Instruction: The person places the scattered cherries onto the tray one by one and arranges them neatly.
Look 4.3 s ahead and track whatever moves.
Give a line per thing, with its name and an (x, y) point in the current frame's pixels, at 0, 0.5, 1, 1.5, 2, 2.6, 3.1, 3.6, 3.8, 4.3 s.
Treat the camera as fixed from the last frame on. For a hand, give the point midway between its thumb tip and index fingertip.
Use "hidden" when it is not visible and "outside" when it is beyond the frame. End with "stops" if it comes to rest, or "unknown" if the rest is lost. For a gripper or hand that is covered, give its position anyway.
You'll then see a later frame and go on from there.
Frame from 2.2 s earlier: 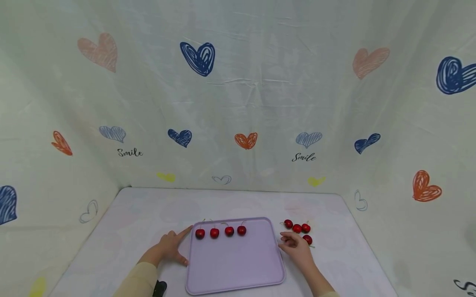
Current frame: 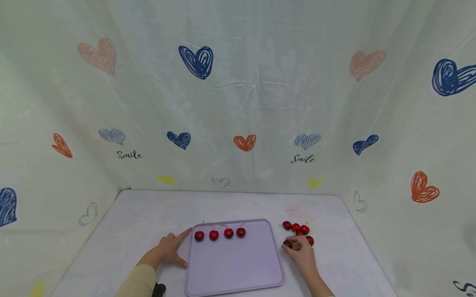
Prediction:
dark red cherry: (288, 243) (272, 236) (265, 235) (258, 234) stops
right hand: (283, 246) (268, 238) (262, 239) (254, 239) (252, 238) (252, 239) (252, 238) (261, 238) (267, 239) (282, 244)

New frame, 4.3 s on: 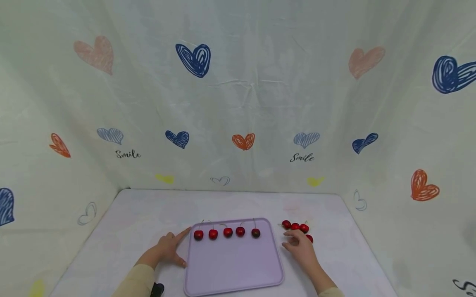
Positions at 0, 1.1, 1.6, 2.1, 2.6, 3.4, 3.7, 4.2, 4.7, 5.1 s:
red cherry: (309, 238) (308, 240) (309, 239) (309, 239) (308, 241) (281, 237) (271, 239) (251, 243) (236, 245) (224, 248)
right hand: (282, 243) (306, 244) (305, 244) (305, 244) (305, 245) (277, 240) (267, 242) (248, 246) (233, 248) (221, 253)

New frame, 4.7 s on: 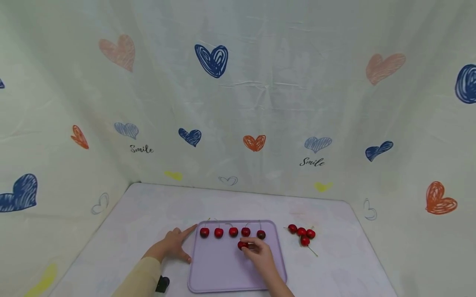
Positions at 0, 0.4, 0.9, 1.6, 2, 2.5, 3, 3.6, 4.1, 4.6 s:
red cherry: (242, 245) (230, 247) (214, 250) (203, 253) stops
right hand: (239, 248) (227, 252) (211, 255) (199, 257) (198, 258) (198, 258) (198, 258) (199, 258) (199, 257) (214, 257)

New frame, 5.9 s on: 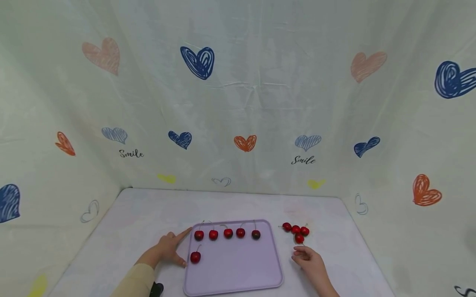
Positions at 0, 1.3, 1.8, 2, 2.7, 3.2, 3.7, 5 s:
red cherry: (299, 238) (298, 242) (298, 241) (299, 242) (284, 242) (266, 244) (251, 247) (217, 256)
right hand: (292, 256) (304, 247) (295, 244) (293, 245) (279, 243) (261, 247) (246, 249) (213, 262)

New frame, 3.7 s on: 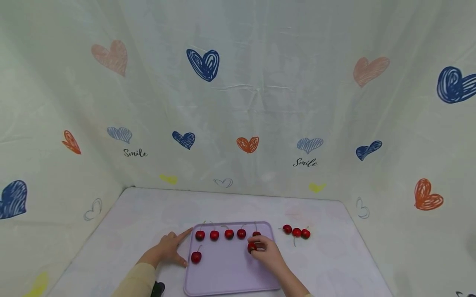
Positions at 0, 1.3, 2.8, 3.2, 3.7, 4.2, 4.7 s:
red cherry: (252, 247) (218, 256) (214, 256) stops
right hand: (247, 250) (214, 262) (209, 262) stops

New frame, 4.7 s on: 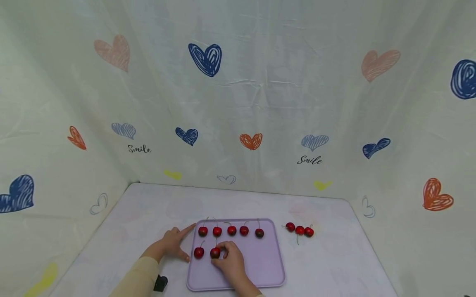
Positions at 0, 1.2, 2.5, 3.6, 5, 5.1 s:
right hand: (210, 259) (211, 257) (281, 254) (300, 239) (295, 239) (294, 240)

